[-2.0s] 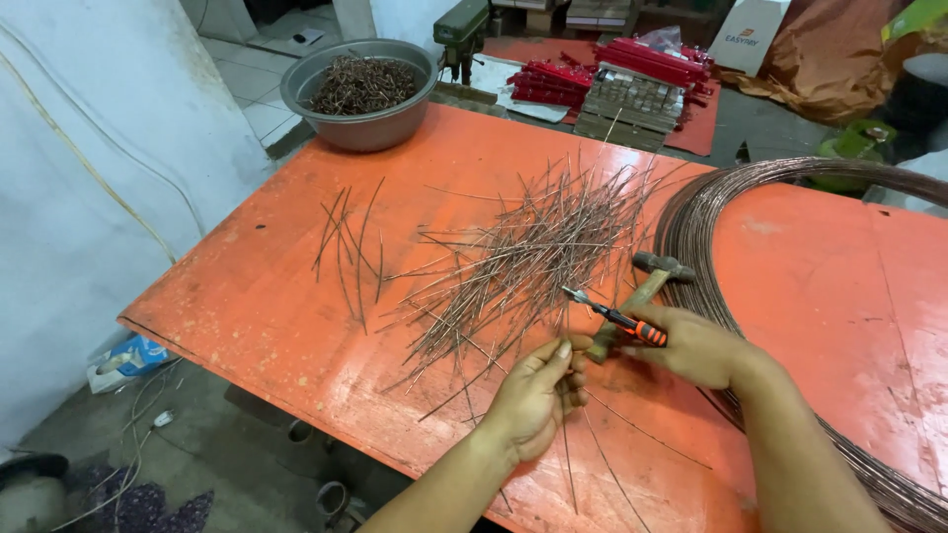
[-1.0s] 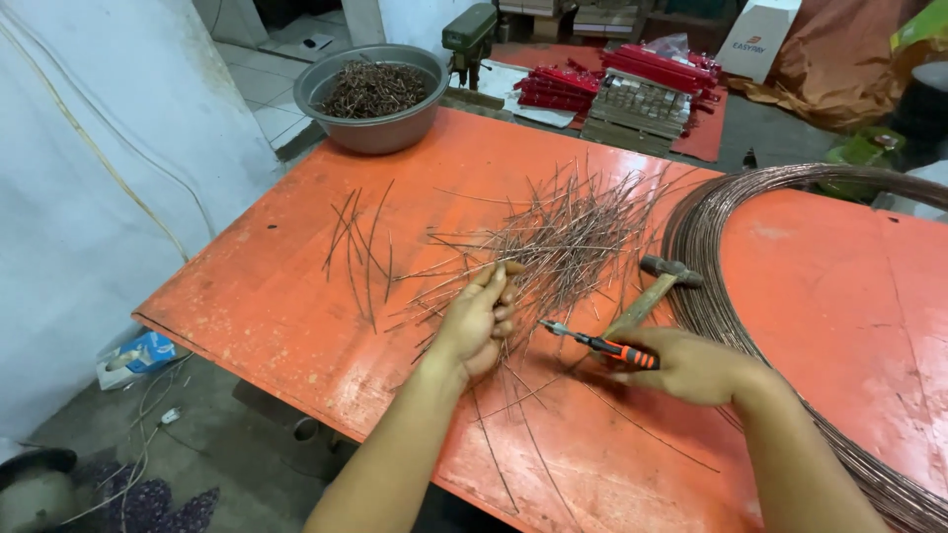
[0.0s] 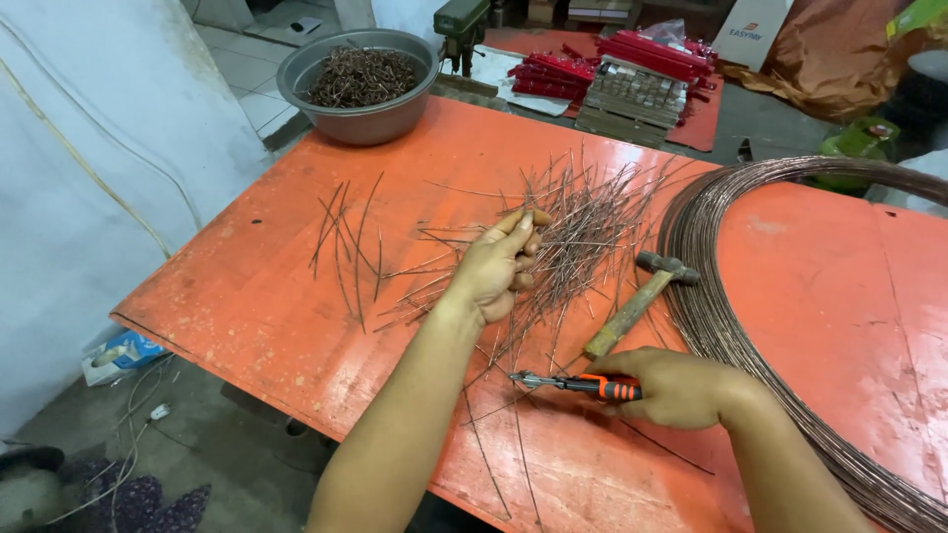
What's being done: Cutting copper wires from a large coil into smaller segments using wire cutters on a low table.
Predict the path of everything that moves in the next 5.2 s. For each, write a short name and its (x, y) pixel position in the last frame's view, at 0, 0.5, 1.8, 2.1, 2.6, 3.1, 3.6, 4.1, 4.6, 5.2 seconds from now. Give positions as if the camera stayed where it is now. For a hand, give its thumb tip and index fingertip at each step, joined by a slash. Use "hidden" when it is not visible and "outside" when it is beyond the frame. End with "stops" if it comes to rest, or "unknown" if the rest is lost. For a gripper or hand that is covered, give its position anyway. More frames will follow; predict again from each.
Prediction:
orange and black wire cutters: (578, 383) (574, 383) (610, 315) (598, 322) (605, 341) (584, 374) (583, 379) (579, 373) (624, 323) (620, 318)
short copper wire piece: (520, 281) (519, 281) (541, 400) (534, 407) (499, 343) (494, 280) (508, 277) (503, 271) (549, 382) (570, 406)
long loose strand of the copper coil: (515, 407) (518, 407) (567, 441) (555, 447) (530, 419) (527, 408) (534, 406) (536, 408) (598, 423) (604, 439)
left hand: (526, 217)/(546, 215) (527, 216)/(547, 215) (551, 344)/(573, 334) (540, 350)/(558, 346) (493, 278)/(510, 273) (493, 214)/(510, 208) (513, 214)/(529, 210) (503, 209)/(519, 199) (556, 319)/(574, 314) (572, 350)/(590, 349)
right hand: (618, 417)/(590, 379) (619, 414)/(592, 375) (631, 354)/(610, 332) (619, 359)/(603, 340) (620, 378)/(608, 346) (618, 409)/(598, 370) (614, 414)/(594, 375) (623, 408)/(595, 370) (650, 362)/(624, 324) (648, 359)/(624, 320)

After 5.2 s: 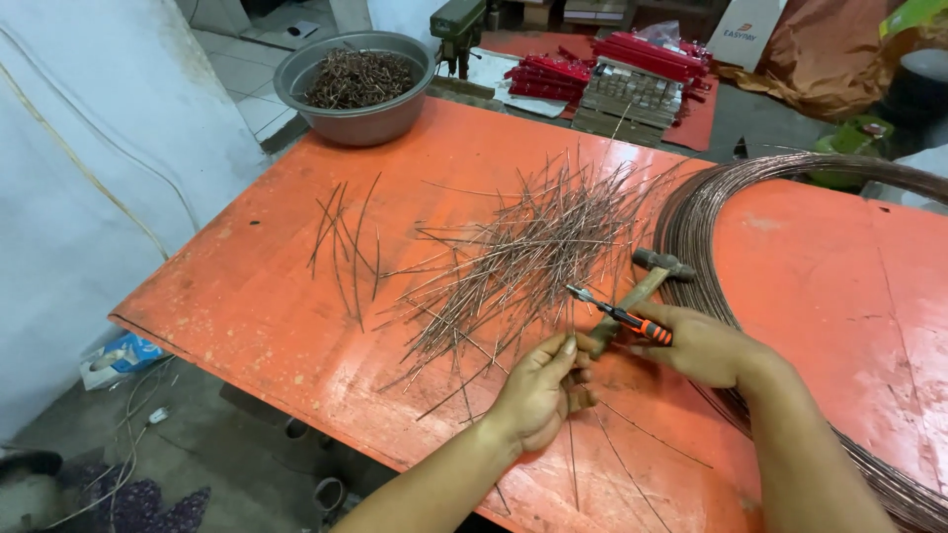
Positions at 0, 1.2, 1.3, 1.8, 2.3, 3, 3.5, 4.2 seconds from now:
orange and black wire cutters: (619, 314) (627, 352) (638, 367) (710, 441) (760, 472) (844, 478) (911, 456) (891, 497)
short copper wire piece: (570, 400) (573, 376) (578, 378) (593, 378) (617, 396) (663, 400) (671, 412) (730, 399)
long loose strand of the copper coil: (604, 432) (625, 439) (639, 445) (702, 491) (682, 413) (731, 409) (750, 429) (792, 452)
left hand: (572, 345)/(589, 344) (558, 315)/(571, 315) (561, 319)/(579, 316) (568, 325)/(580, 322) (614, 357)/(626, 357) (661, 363)/(676, 365) (666, 369)/(680, 370) (725, 350)/(749, 356)
right hand: (647, 353)/(623, 315) (650, 392)/(648, 353) (670, 406)/(667, 370) (747, 525)/(747, 455) (852, 520)/(831, 466) outside/(903, 481) outside outside

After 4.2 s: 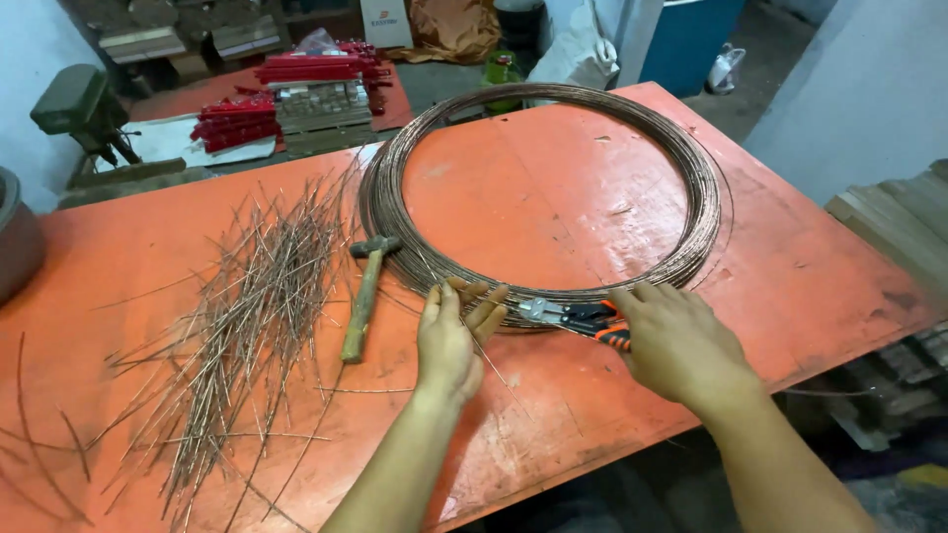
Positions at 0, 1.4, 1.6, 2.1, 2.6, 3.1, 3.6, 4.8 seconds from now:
orange and black wire cutters: (579, 318) (762, 233) (763, 243) (557, 253) (541, 369) (440, 430) (393, 345) (401, 336)
short copper wire piece: (464, 323) (586, 333) (590, 323) (412, 289) (155, 418) (239, 362) (238, 348) hidden
long loose strand of the copper coil: (518, 332) (663, 303) (677, 299) (483, 323) (317, 440) (354, 397) (346, 394) hidden
left hand: (439, 289)/(456, 283) (582, 291)/(599, 291) (584, 283)/(604, 284) (390, 262)/(409, 256) (81, 390)/(80, 381) (188, 308)/(204, 295) (203, 306)/(219, 291) (285, 298)/(245, 270)
right hand: (620, 348)/(619, 303) (825, 277)/(833, 230) (826, 283)/(833, 238) (609, 268)/(608, 228) (580, 386)/(572, 352) (480, 436)/(451, 414) (392, 374)/(400, 321) (336, 322)/(343, 327)

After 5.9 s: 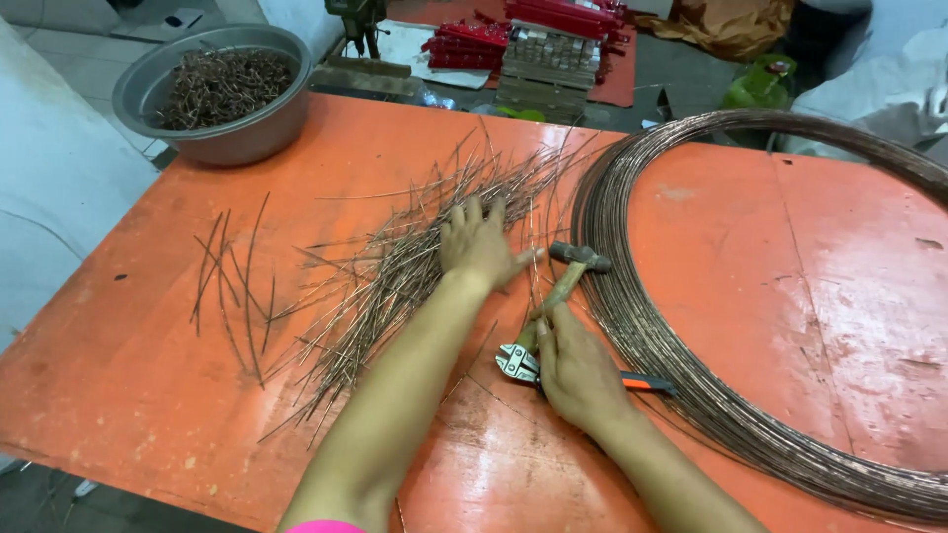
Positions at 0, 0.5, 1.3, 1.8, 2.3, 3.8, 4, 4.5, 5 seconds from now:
pile of cut copper wires: (430, 252) (424, 255) (429, 250) (411, 244) (385, 238) (362, 257) (362, 244) (352, 255) (360, 257)
left hand: (537, 251)/(498, 202) (513, 236)/(490, 203) (513, 226)/(485, 187) (466, 215)/(449, 193) (428, 215)/(408, 198) (423, 326)/(408, 285) (381, 307)/(382, 283) (403, 304)/(396, 266) (435, 259)/(454, 242)
right hand: (543, 330)/(534, 327) (536, 329)/(530, 324) (531, 319)/(526, 319) (527, 318)/(525, 321) (527, 319)/(524, 323) (524, 324)/(523, 323) (523, 323)/(522, 322) (521, 328)/(520, 325) (496, 399)/(500, 394)

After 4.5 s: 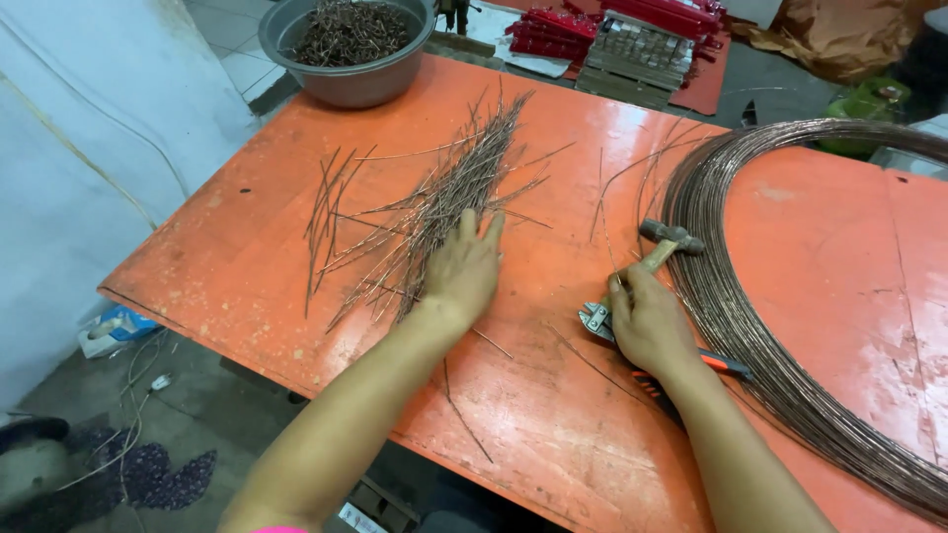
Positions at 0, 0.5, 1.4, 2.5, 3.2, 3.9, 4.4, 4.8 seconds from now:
orange and black wire cutters: (637, 345) (637, 345) (637, 345) (632, 345) (645, 338) (602, 342) stops
short copper wire piece: hidden (548, 265) (533, 275) (523, 262) (526, 263) (521, 251) (525, 253) (533, 247)
long loose strand of the copper coil: hidden (575, 315) (574, 338) (567, 348) (566, 371) (555, 382) stops
left hand: (499, 252)/(497, 217) (540, 213)/(557, 202) (538, 222)/(555, 204) (521, 210)/(531, 189) (521, 206)/(534, 185) (522, 203)/(540, 182) (523, 201)/(539, 181) (532, 204)/(550, 183)
right hand: (614, 288)/(609, 288) (586, 345)/(587, 343) (593, 387)/(605, 390) (632, 386)/(652, 330) (681, 362)/(670, 327) (648, 357)/(621, 325) (634, 360)/(623, 343) (642, 352)/(612, 333)

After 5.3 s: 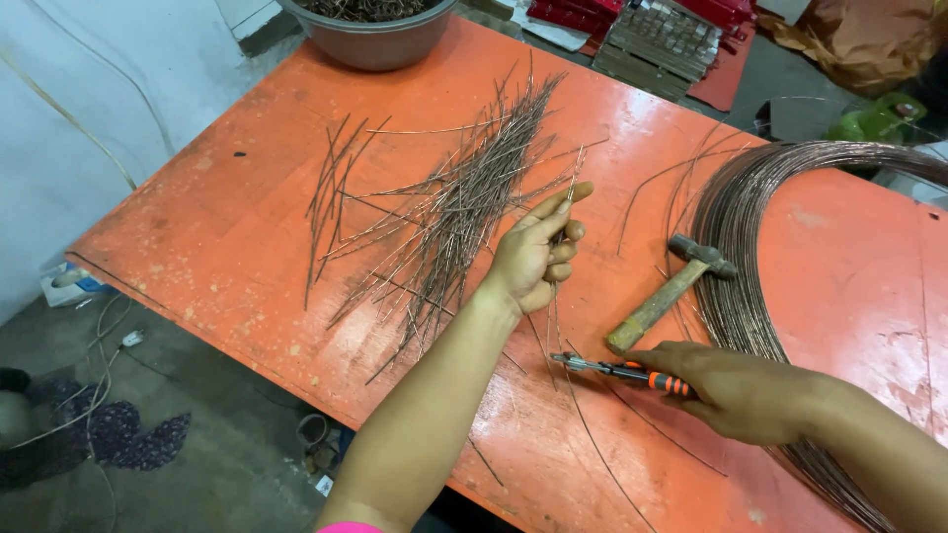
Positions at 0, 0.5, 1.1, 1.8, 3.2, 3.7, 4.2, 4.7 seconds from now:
orange and black wire cutters: (622, 372) (621, 374) (620, 378) (629, 376) (657, 267) (659, 300) (680, 359) (670, 373)
short copper wire piece: (560, 258) (560, 259) (563, 258) (557, 262) (605, 337) (571, 281) (535, 268) (541, 278)
long loose strand of the copper coil: (579, 412) (579, 412) (575, 415) (587, 419) (645, 419) (620, 379) (617, 356) (618, 368)
curved copper wire segment: hidden hidden hidden hidden (627, 164) (615, 215) stops
left hand: (566, 207)/(586, 185) (565, 209)/(586, 185) (569, 207)/(590, 183) (554, 203)/(573, 177) (597, 288)/(610, 282) (561, 245)/(571, 236) (534, 212)/(538, 204) (541, 220)/(544, 212)
right hand: (672, 398)/(624, 357) (672, 396)/(635, 364) (679, 405)/(642, 379) (678, 404)/(656, 388) (679, 307)/(682, 297) (680, 340)/(689, 334) (710, 404)/(722, 393) (689, 416)/(695, 395)

